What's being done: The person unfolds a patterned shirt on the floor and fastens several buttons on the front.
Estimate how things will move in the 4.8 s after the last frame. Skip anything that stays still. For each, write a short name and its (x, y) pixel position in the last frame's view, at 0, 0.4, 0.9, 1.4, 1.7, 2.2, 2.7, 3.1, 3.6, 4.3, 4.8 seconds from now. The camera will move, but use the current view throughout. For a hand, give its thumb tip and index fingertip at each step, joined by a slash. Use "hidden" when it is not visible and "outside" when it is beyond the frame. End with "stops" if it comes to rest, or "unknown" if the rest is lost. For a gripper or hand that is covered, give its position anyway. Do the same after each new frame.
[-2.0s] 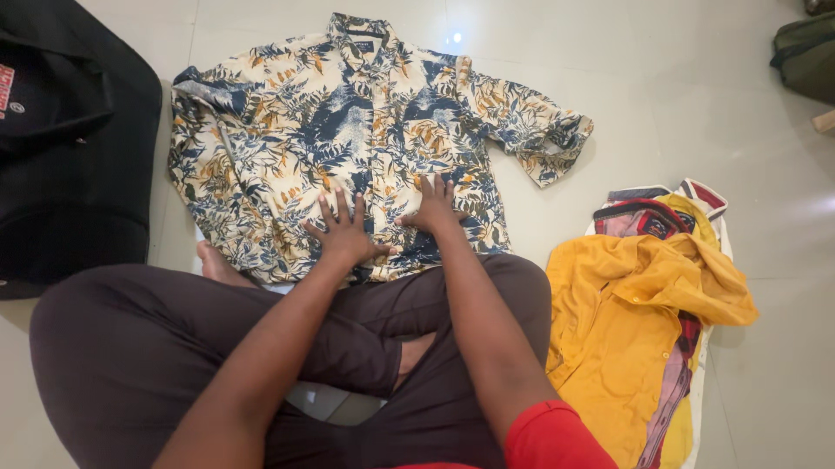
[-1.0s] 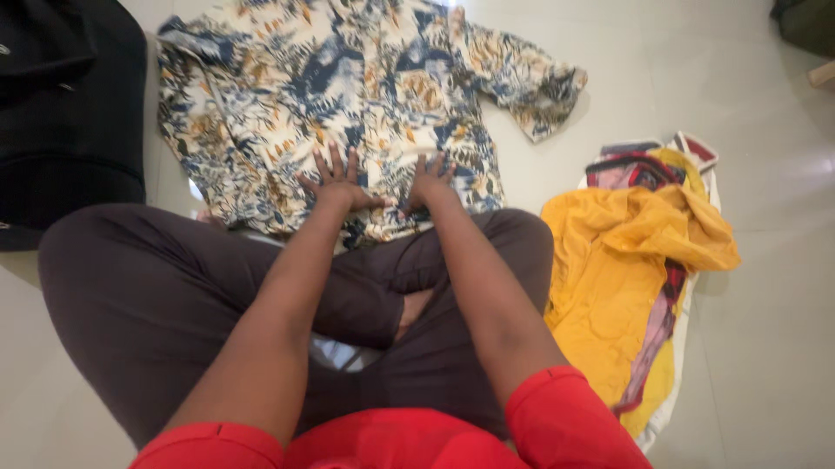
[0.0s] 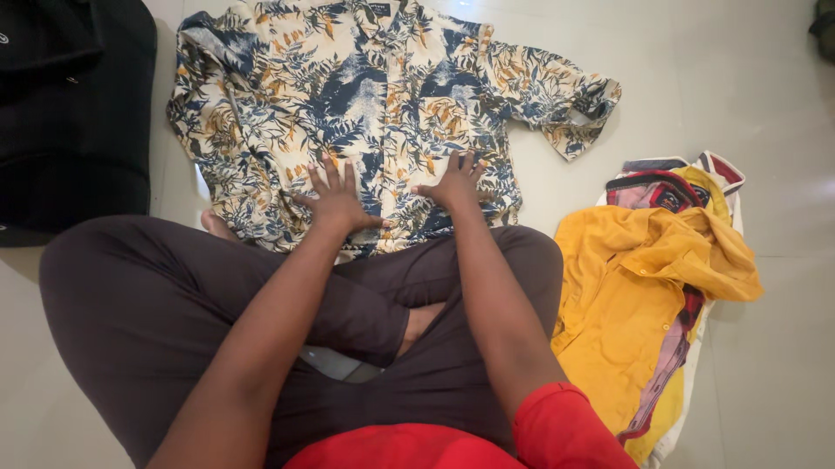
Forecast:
left hand: (387, 223)/(347, 160) (375, 185)/(373, 171) (372, 190)/(365, 174) (371, 184)/(371, 180) (375, 185)/(378, 183) (376, 185)/(382, 184) (378, 187)/(380, 186) (386, 187)/(383, 186) (384, 181)/(377, 176) (384, 187)/(382, 182) (386, 185)/(384, 182)
right hand: (412, 191)/(454, 151) (393, 185)/(387, 174) (389, 192)/(381, 182) (395, 192)/(394, 185) (395, 189)/(396, 181) (399, 184)/(400, 179) (396, 183)/(394, 182) (398, 187)/(394, 184) (392, 178)/(390, 183) (393, 213)/(385, 232) outside

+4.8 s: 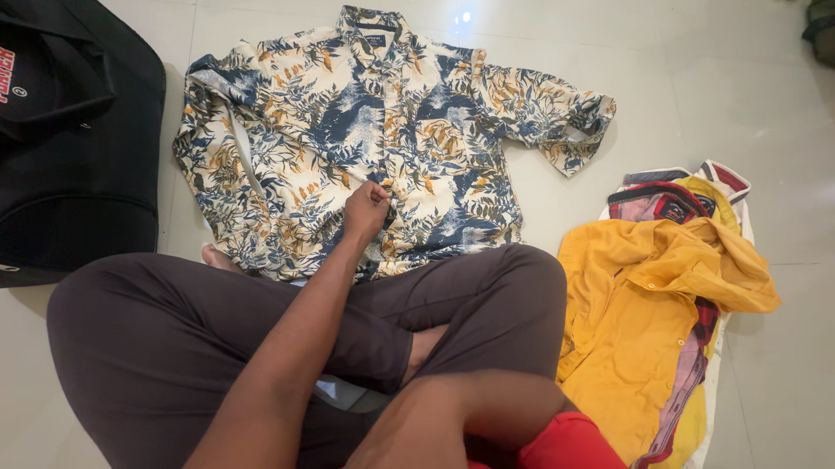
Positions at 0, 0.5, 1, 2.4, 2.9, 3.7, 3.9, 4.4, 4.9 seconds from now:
right hand: outside outside outside outside/(451, 464) outside/(495, 447) (419, 194)/(425, 196) (395, 190)/(403, 186) (336, 342)/(348, 327) (376, 304)/(384, 262)

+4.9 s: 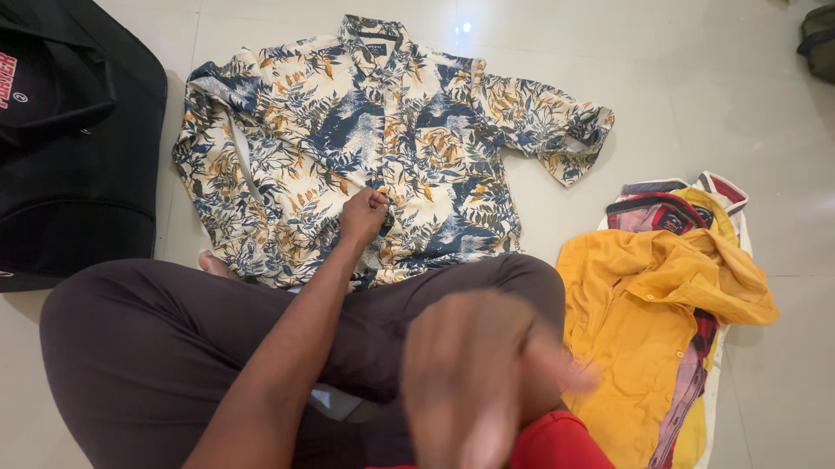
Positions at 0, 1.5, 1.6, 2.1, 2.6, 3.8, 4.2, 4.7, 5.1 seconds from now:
right hand: (370, 318)/(378, 276) (398, 195)/(402, 189) (399, 193)/(403, 187) (393, 199)/(402, 188) (394, 201)/(403, 186) (398, 197)/(407, 185) stops

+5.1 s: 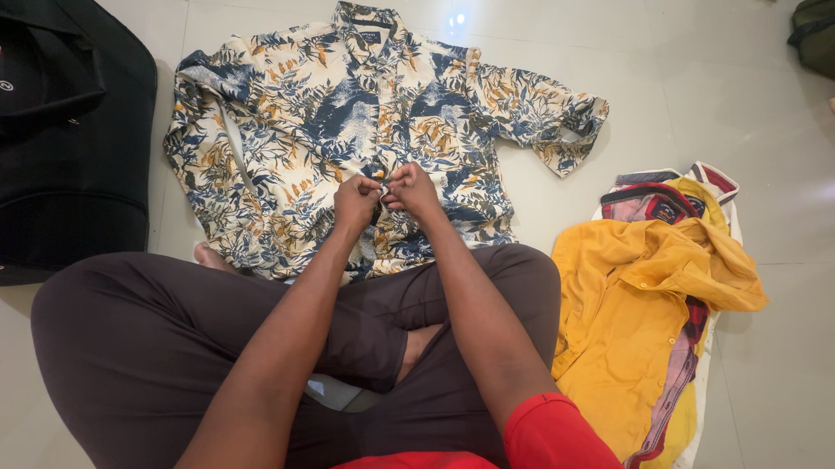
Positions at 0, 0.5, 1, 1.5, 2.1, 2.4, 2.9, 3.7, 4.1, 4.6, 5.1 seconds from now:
cream and navy leaf-patterned shirt: (381, 147) (381, 147) (380, 147) (380, 146) (380, 145) (379, 145) (379, 145) (380, 145) (381, 158) (381, 167) (381, 160)
left hand: (378, 191)/(376, 187) (377, 193)/(377, 187) (376, 188)/(376, 189) (376, 188)/(377, 188) (375, 189)/(374, 187) (376, 188)/(373, 186) (377, 189)/(373, 185) (379, 193)/(364, 189) (388, 234)/(336, 176) (386, 229)/(343, 174) (389, 226)/(342, 173)
right hand: (391, 184)/(396, 176) (389, 190)/(394, 179) (385, 192)/(392, 183) (386, 193)/(393, 183) (384, 196)/(388, 188) (386, 194)/(386, 186) (386, 196)/(384, 188) (402, 190)/(407, 180) (406, 213)/(448, 156) (399, 204)/(425, 161) (398, 215)/(418, 162)

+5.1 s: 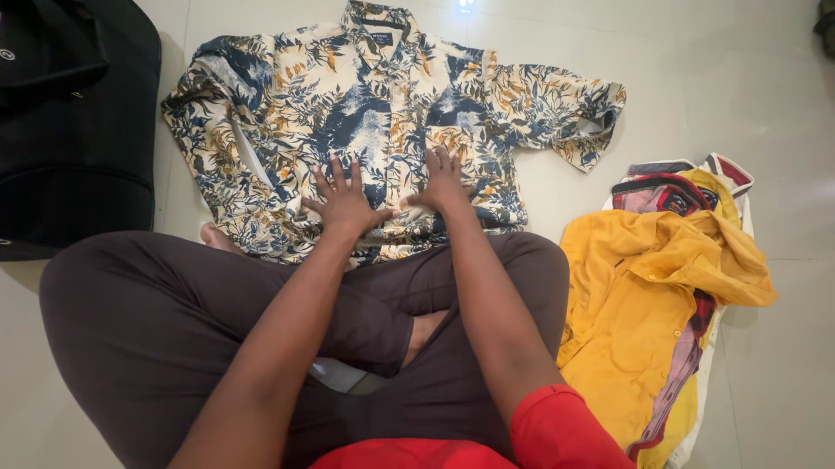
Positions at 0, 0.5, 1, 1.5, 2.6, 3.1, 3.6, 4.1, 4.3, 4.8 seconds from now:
left hand: (398, 214)/(353, 160) (383, 201)/(356, 171) (389, 186)/(384, 172) (371, 213)/(362, 201) (373, 182)/(371, 168) (384, 184)/(386, 181) (385, 186)/(383, 184) (388, 185)/(386, 184) (390, 184)/(387, 183) (383, 176)/(377, 174)
right hand: (407, 204)/(428, 152) (407, 185)/(418, 174) (397, 184)/(401, 181) (390, 198)/(402, 197) (385, 183)/(399, 169) (400, 183)/(401, 175) (400, 184)/(395, 182) (400, 187)/(401, 186) (398, 181)/(399, 187) (388, 174)/(385, 180)

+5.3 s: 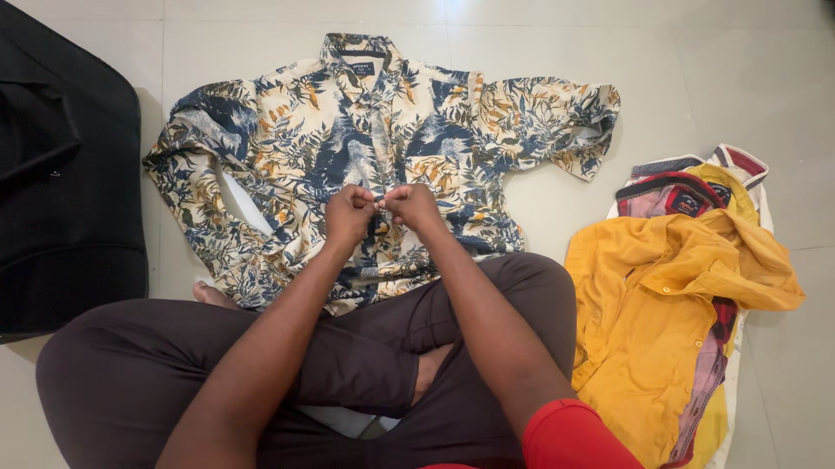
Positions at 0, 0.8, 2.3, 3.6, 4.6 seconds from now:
right hand: (385, 202)/(386, 203) (387, 208)/(397, 190) (390, 198)/(397, 190) (375, 200)/(385, 190) (382, 207)/(384, 200)

